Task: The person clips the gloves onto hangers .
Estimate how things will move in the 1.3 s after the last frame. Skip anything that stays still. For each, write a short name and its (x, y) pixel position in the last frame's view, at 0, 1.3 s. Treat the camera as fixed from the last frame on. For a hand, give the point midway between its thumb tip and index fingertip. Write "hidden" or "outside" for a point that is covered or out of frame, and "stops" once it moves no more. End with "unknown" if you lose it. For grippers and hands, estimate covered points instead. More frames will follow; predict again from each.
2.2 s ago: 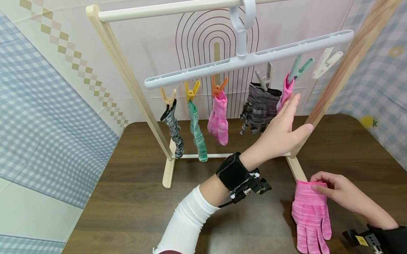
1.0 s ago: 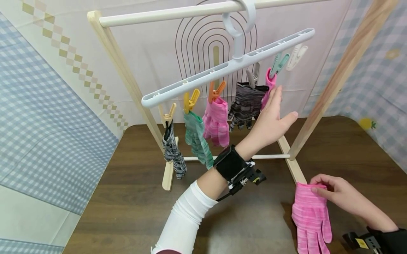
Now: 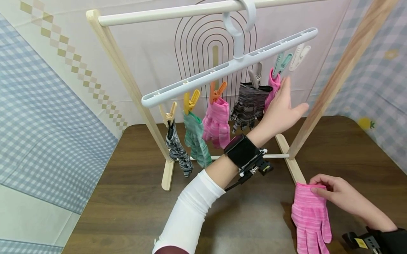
left hand: (299, 88) (307, 70)

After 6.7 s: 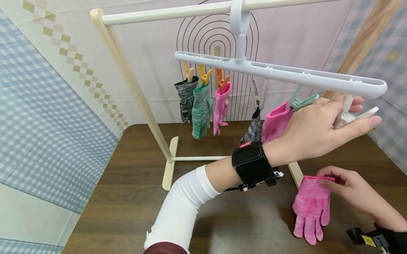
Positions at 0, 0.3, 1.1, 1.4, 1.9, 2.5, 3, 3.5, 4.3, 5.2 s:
pink knit glove: (312, 207) (320, 188) (324, 161) (325, 158) (326, 152) (325, 147) (324, 146) (324, 141) (328, 134) (326, 125)
left hand: (367, 112) (363, 112) (345, 116) (344, 116) (342, 116) (343, 116) (342, 115) (334, 116) (308, 137) (278, 148)
right hand: (319, 179) (328, 170) (334, 145) (336, 138) (335, 131) (336, 126) (338, 127) (342, 122) (346, 116) (346, 107)

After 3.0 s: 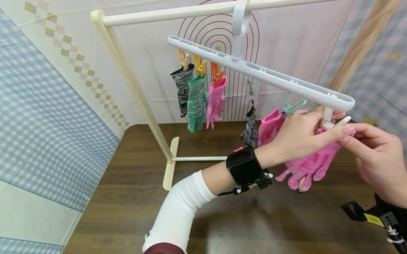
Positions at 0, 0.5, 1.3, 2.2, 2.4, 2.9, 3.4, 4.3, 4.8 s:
pink knit glove: (313, 159) (315, 153) (321, 144) (320, 133) (321, 132) (318, 129) (303, 135) stops
left hand: (346, 119) (338, 120) (309, 141) (276, 151) (268, 150) (254, 148) (245, 147) (237, 148) (236, 149)
right hand: (341, 131) (347, 127) (351, 120) (352, 111) (352, 109) (349, 106) (348, 110) (341, 130) (314, 144)

